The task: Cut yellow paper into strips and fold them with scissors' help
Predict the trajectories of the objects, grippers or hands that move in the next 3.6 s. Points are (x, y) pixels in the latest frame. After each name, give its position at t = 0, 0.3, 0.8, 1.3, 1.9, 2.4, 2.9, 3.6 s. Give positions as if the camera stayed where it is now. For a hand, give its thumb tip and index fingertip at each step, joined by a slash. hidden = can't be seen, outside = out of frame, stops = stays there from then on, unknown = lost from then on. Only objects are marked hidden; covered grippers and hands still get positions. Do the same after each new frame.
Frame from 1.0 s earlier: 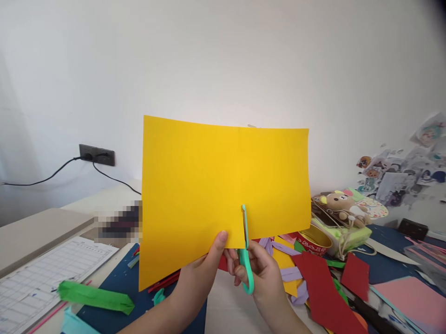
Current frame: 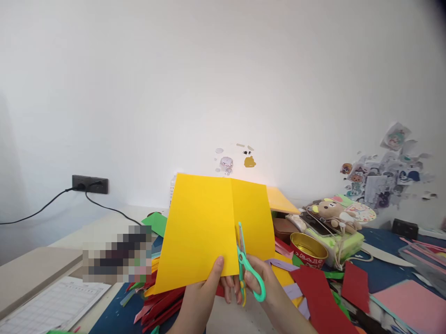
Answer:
mint green scissors: (244, 262) (247, 260) (248, 260) (248, 262) (249, 258) (249, 257) (251, 254) (254, 252)
yellow paper sheet: (203, 230) (206, 233) (206, 235) (204, 237) (205, 238) (206, 241) (209, 243) (213, 247)
yellow paper rectangle: (254, 219) (262, 220) (267, 217) (264, 215) (263, 216) (258, 217) (263, 220) (267, 222)
left hand: (226, 252)/(231, 289) (229, 258)/(235, 295) (234, 263)/(236, 306) (231, 265)/(227, 313) (231, 267)/(227, 312) (233, 268)/(229, 310) (236, 271)/(228, 316) (238, 276)/(229, 329)
right hand: (246, 272)/(232, 279) (246, 271)/(230, 263) (242, 273)/(235, 267) (241, 273)/(234, 269) (242, 267)/(235, 263) (243, 266)/(235, 264) (244, 263)/(238, 260) (248, 259)/(242, 259)

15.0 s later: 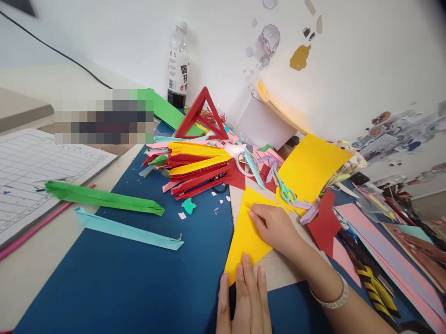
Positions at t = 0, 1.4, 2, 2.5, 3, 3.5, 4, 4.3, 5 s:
mint green scissors: (284, 190) (284, 190) (284, 190) (284, 190) (284, 190) (284, 190) (284, 179) (305, 166) (295, 194)
yellow paper sheet: (248, 237) (250, 226) (291, 219) (304, 171) (307, 148) (249, 133) (253, 103) (264, 86) (283, 119)
right hand: (250, 211)/(253, 222) (266, 189)/(263, 193) unknown

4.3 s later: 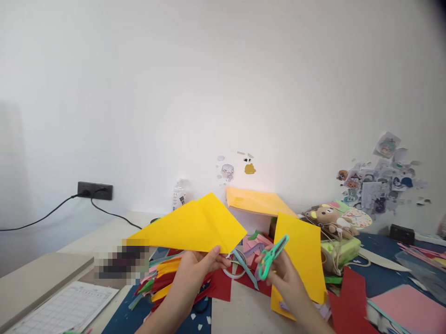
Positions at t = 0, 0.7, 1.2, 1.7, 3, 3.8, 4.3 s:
mint green scissors: (270, 257) (247, 298) (248, 299) (247, 295) (247, 292) stops
yellow paper sheet: (197, 227) (216, 236) (217, 237) (216, 236) (215, 238) (217, 238) (213, 237)
left hand: (226, 245)/(226, 252) (242, 265)/(238, 273) (241, 266)/(238, 280) (242, 264)/(238, 279) (236, 260)/(238, 278) (234, 263)/(239, 288) (226, 250)/(227, 262)
right hand: (265, 265)/(264, 252) (249, 319)/(232, 291) (249, 318)/(235, 298) (248, 322)/(235, 296) (244, 314)/(238, 302) (242, 314)/(240, 307) (245, 312)/(238, 301)

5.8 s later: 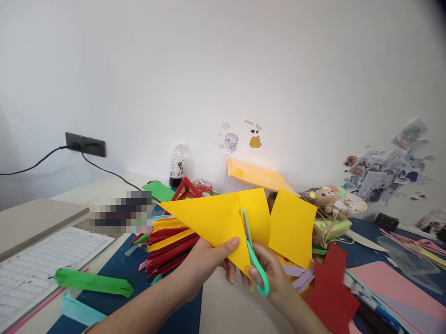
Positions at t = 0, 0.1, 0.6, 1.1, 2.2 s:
yellow paper sheet: (222, 221) (222, 221) (222, 220) (219, 227) (223, 233)
left hand: (241, 238)/(244, 257) (240, 237)/(243, 253) (238, 233)/(240, 245) (240, 233)/(237, 237) (242, 239)/(242, 245)
right hand: (249, 268)/(235, 259) (248, 267)/(235, 257) (244, 262)/(235, 261) (246, 262)/(237, 263) (246, 257)/(241, 258)

